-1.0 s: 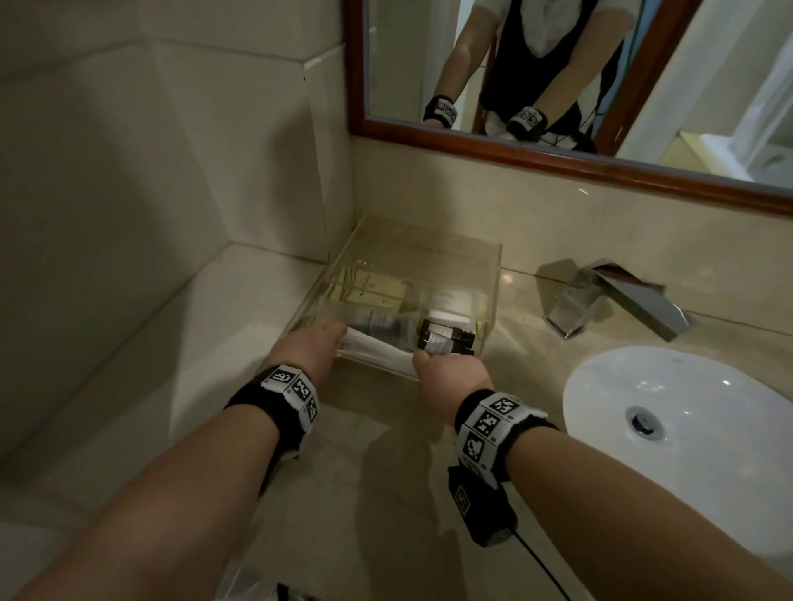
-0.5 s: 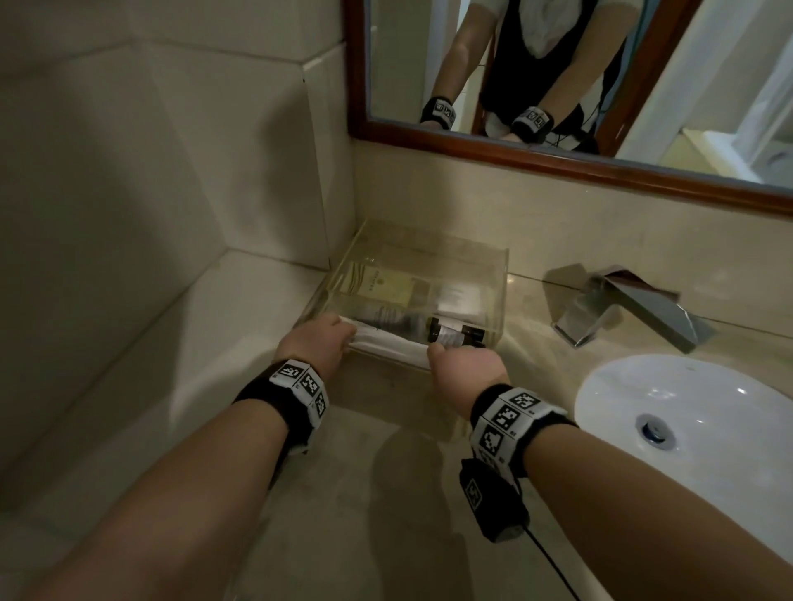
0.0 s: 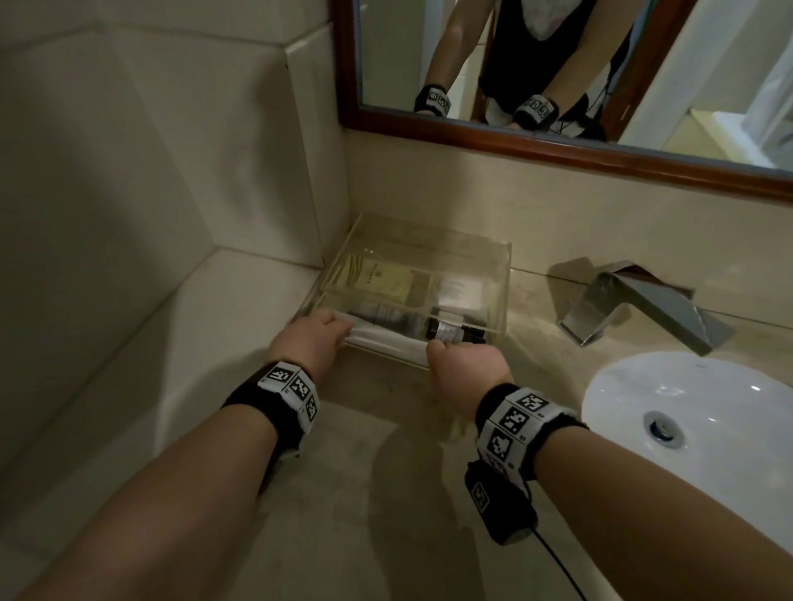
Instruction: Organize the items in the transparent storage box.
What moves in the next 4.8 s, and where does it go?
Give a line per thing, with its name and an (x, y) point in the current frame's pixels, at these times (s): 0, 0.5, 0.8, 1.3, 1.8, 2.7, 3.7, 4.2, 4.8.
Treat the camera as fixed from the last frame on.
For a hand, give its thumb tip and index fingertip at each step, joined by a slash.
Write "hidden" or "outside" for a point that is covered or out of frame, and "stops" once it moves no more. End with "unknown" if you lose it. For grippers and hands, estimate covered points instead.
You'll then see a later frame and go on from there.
long white toiletry packet: (388, 342) (392, 342) (394, 340) (391, 341) (396, 341) (397, 341) (402, 337) (406, 330) (409, 323)
transparent storage box tray: (406, 312) (406, 312) (406, 312) (406, 312) (406, 312) (406, 312) (406, 312) (410, 297) (408, 289)
left hand: (340, 330)/(351, 318) (342, 336)/(356, 324) (361, 347)/(381, 302) (370, 344)/(387, 303) (369, 343)/(378, 303) (377, 346)/(398, 308) (380, 345)/(393, 309) (363, 327)/(372, 318) (364, 313)/(375, 293)
right hand: (440, 359)/(435, 350) (440, 363)/(437, 350) (441, 356)/(412, 312) (421, 359)/(402, 310) (426, 361)/(420, 309) (427, 360)/(413, 313) (435, 353)/(421, 317) (452, 353)/(436, 332) (446, 341)/(449, 324)

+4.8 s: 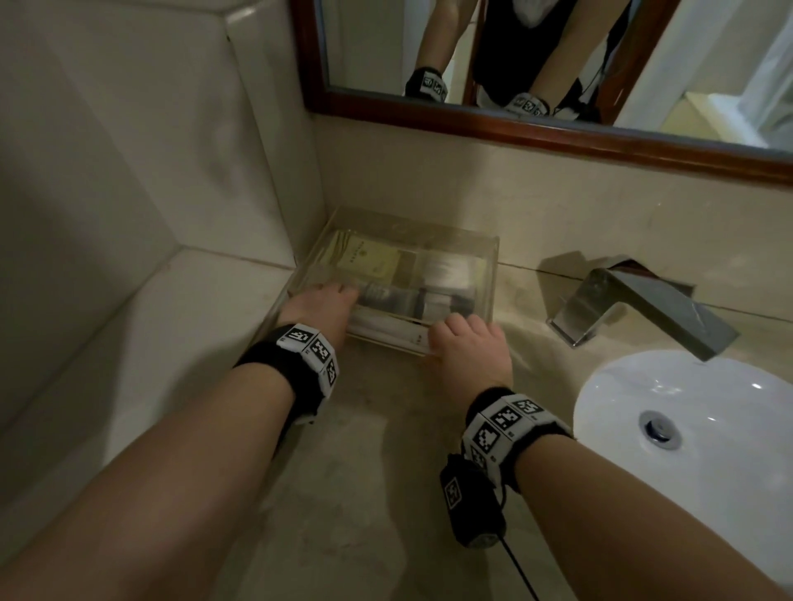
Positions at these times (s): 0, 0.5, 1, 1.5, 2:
long white toiletry packet: (387, 327) (397, 330) (402, 333) (404, 331) (401, 320)
left hand: (337, 317)/(350, 295) (345, 329)/(374, 303) (355, 336)/(371, 309) (354, 345)/(372, 312) (345, 305)/(356, 283)
right hand: (426, 347)/(430, 327) (457, 369)/(441, 328) (466, 375)/(454, 326) (458, 385)/(458, 326) (463, 348)/(460, 312)

